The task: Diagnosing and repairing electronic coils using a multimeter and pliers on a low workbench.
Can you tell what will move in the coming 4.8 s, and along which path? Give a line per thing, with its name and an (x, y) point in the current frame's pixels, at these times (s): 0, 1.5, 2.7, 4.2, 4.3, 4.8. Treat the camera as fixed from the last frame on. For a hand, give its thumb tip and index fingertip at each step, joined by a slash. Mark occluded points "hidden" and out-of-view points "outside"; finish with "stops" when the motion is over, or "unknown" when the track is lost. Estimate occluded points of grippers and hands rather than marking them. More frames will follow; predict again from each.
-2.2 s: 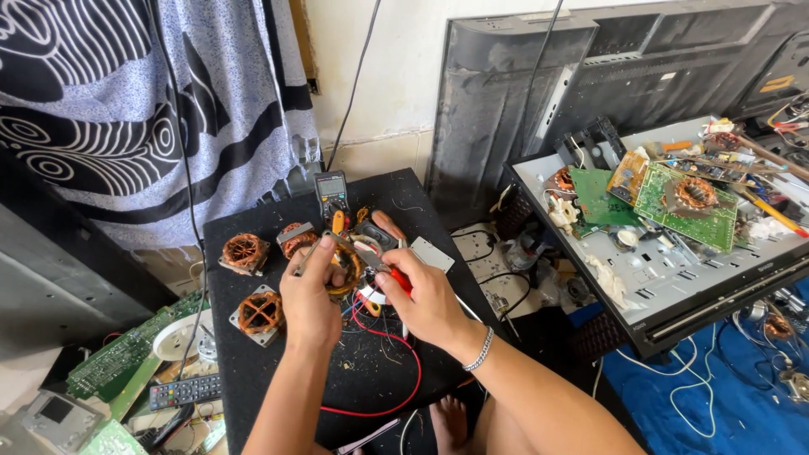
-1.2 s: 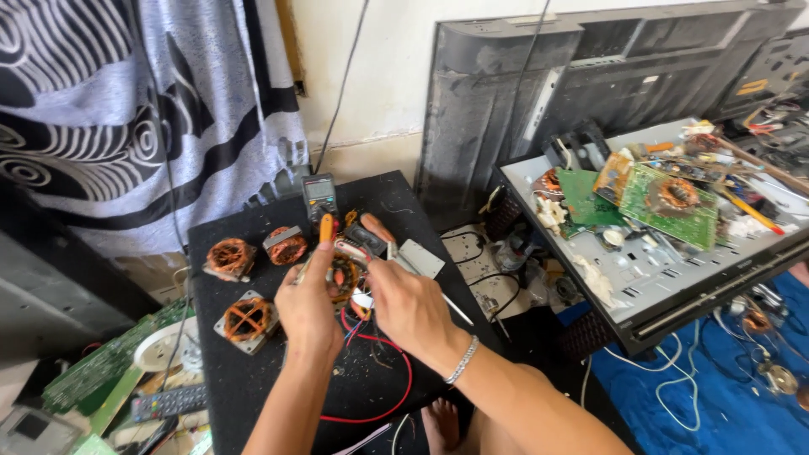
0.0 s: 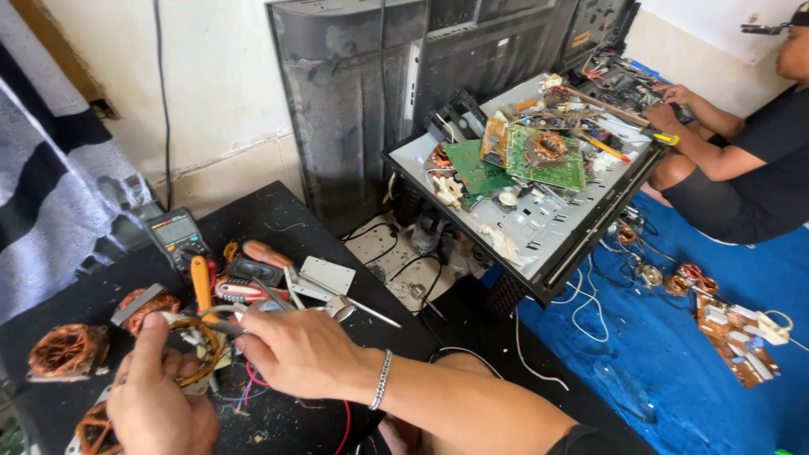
copper-wound stator with lead wires: (190, 351) (181, 346) (191, 347) (178, 344) (174, 344) (180, 340)
red utility knife: (231, 330) (337, 322) (285, 328) (273, 290) (266, 294) (233, 312)
left hand: (143, 323)/(160, 331) (145, 304)/(163, 338) (184, 297)/(183, 328) (151, 311)/(163, 327) (145, 304)/(159, 328) (150, 303)/(168, 323)
right hand: (246, 338)/(255, 333) (227, 317)/(223, 308) (224, 317)/(217, 315) (224, 300)/(232, 285) (229, 299)/(235, 287) (222, 316)/(224, 328)

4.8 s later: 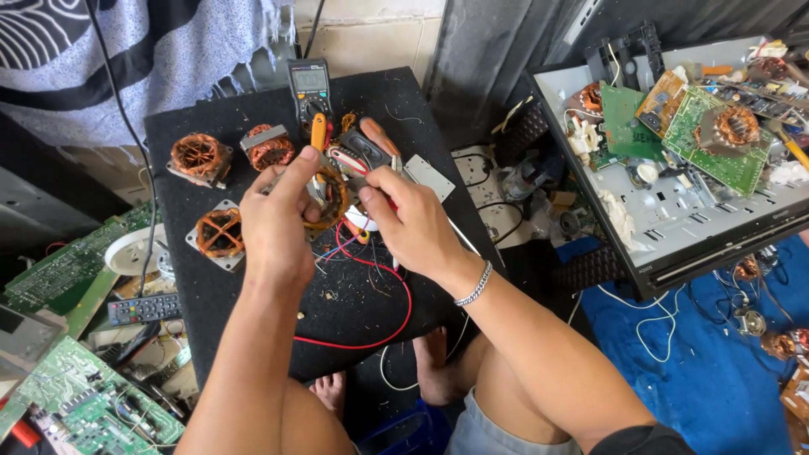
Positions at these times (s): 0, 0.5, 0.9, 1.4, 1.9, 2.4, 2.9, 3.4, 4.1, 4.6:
copper-wound stator with lead wires: (321, 197) (323, 194) (314, 191) (313, 190) (316, 195) (299, 212) (299, 221) (292, 229) stops
red utility knife: (364, 192) (390, 204) (384, 205) (450, 230) (434, 218) (428, 212) (407, 215) (420, 251) stops
multimeter probe with red lead: hidden hidden hidden hidden hidden (277, 280) hidden hidden (208, 219) (249, 203)
white tape roll: (362, 216) (362, 216) (362, 216) (362, 216) (362, 216) (362, 216) (362, 216) (362, 216) (362, 216) (350, 193)
left hand: (312, 149)/(314, 176) (312, 143)/(316, 171) (306, 142)/(312, 173) (300, 142)/(307, 177) (298, 141)/(305, 170) (311, 189)/(293, 201) (297, 220)/(271, 189) (283, 225)/(255, 208) (206, 259)/(185, 226) (246, 224)/(250, 176)
right hand: (367, 192)/(362, 204) (369, 191)/(368, 204) (364, 185)/(353, 186) (360, 191)/(343, 171) (354, 186)/(339, 168) (411, 151)/(401, 149) (400, 183)/(389, 159) (378, 283)/(369, 270) (389, 244)/(377, 238) (369, 221)/(374, 217)

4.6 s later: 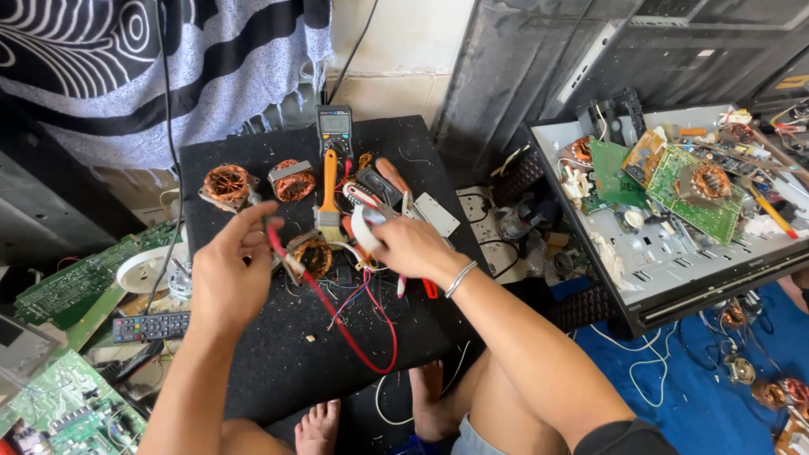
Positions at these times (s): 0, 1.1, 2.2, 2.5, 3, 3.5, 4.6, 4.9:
multimeter probe with red lead: (272, 233) (257, 241) (271, 234) (227, 232) (215, 234) (212, 236) (218, 234) (288, 241)
white tape roll: (367, 227) (374, 167) stops
left hand: (265, 252)/(273, 207) (274, 230)/(278, 224) (286, 221)/(295, 219) (233, 203)/(266, 205) (209, 204)/(253, 206) (209, 204)/(253, 209) (231, 206)/(255, 208) (300, 234)/(295, 226)
right hand: (376, 254)/(381, 250) (370, 245)/(368, 240) (401, 215)/(395, 191) (412, 239)/(394, 233) (388, 311)/(382, 299) (391, 321)/(376, 316) (501, 202)/(501, 195) (409, 285)/(401, 286)

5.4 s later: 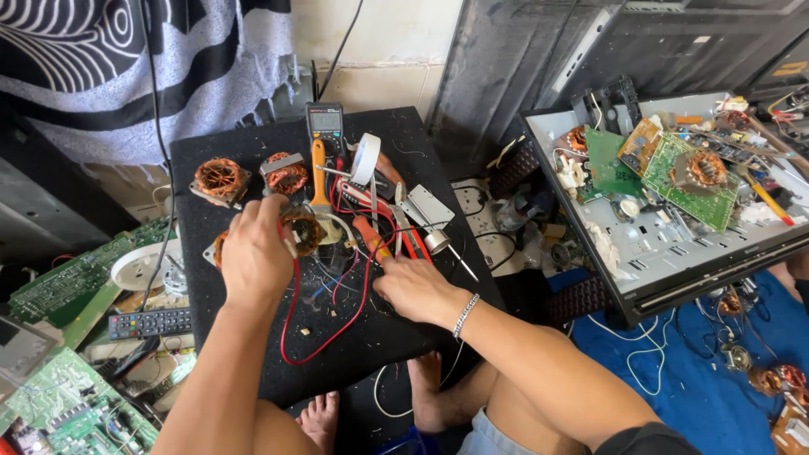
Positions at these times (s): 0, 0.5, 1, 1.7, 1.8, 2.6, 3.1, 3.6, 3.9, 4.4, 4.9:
copper-wound stator with lead wires: (300, 233) (288, 216) (294, 224) (310, 238) stops
multimeter probe with red lead: (281, 227) (258, 211) (268, 215) (291, 227) (289, 227) (268, 228) (269, 238) stops
gray multimeter probe with black lead: hidden hidden (334, 302) (324, 292) (330, 294) (373, 252) (363, 247) (364, 256) stops
left hand: (275, 226)/(282, 202) (272, 217)/(265, 186) (282, 222)/(276, 192) (296, 241)/(295, 215) (295, 242)/(294, 215) (282, 222)/(283, 215) (291, 241)/(287, 231) stops
right hand: (386, 296)/(386, 295) (368, 297)/(354, 278) (388, 316)/(395, 321) (359, 326)/(349, 309) (367, 330)/(355, 317) (362, 254)/(347, 247) (352, 252)/(338, 240) (350, 257)/(338, 245) stops

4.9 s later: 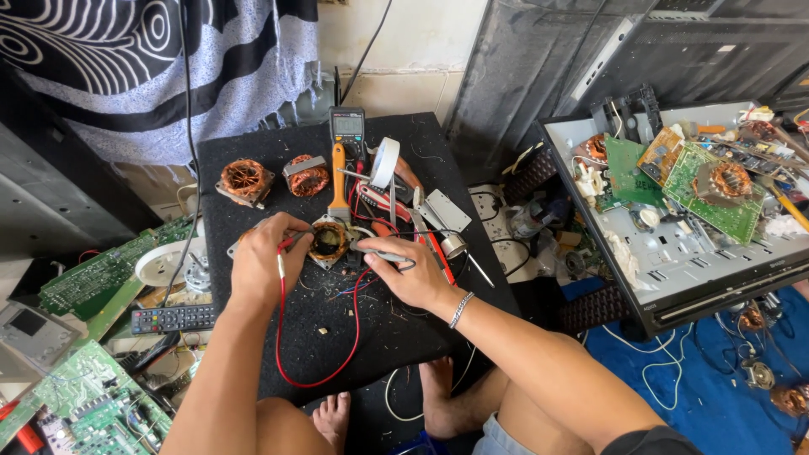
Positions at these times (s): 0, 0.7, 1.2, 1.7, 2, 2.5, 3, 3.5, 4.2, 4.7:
gray multimeter probe with black lead: (383, 255) (377, 288) (380, 285) (376, 296) (377, 299) (377, 298) (378, 299) (386, 284) (384, 280) (382, 265)
right hand: (368, 259)/(358, 248) (359, 287)/(353, 259) (368, 280)/(352, 255) (363, 292)/(349, 271) (362, 294)/(349, 271) (358, 293)/(351, 270) (358, 286)/(354, 279) (363, 270)/(355, 263) (362, 272)/(357, 265) (359, 272)/(363, 275)

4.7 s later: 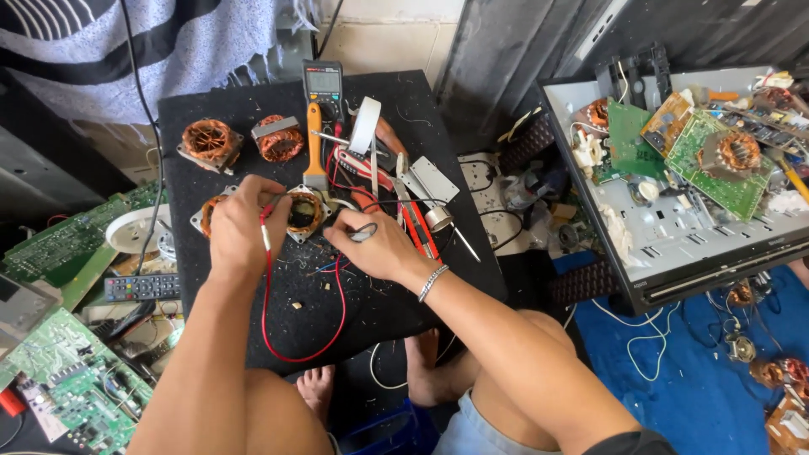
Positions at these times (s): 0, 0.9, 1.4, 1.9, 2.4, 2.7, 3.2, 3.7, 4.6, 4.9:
copper-wound stator with lead wires: (302, 212) (291, 196) (295, 208) stops
multimeter probe with red lead: (268, 210) (281, 231) (241, 209) (244, 208) (249, 216) stops
gray multimeter probe with black lead: (356, 233) (356, 199) (367, 184) (347, 179) (352, 176) (354, 173) (349, 176) (351, 174) (345, 183) (345, 184)
left hand: (284, 208)/(279, 198) (304, 214)/(311, 198) (263, 199)/(261, 182) (265, 192)/(252, 177) (275, 198)/(268, 194) (275, 199)/(268, 193) (275, 198)/(270, 192) (278, 200)/(272, 195) (279, 205)/(274, 202) (273, 196)/(267, 190)
right hand: (331, 239)/(336, 242) (340, 202)/(334, 200) (329, 181)/(325, 173) (311, 184)/(307, 181) (320, 187)/(315, 186) (323, 185)/(317, 186) (321, 190)/(316, 189) stops

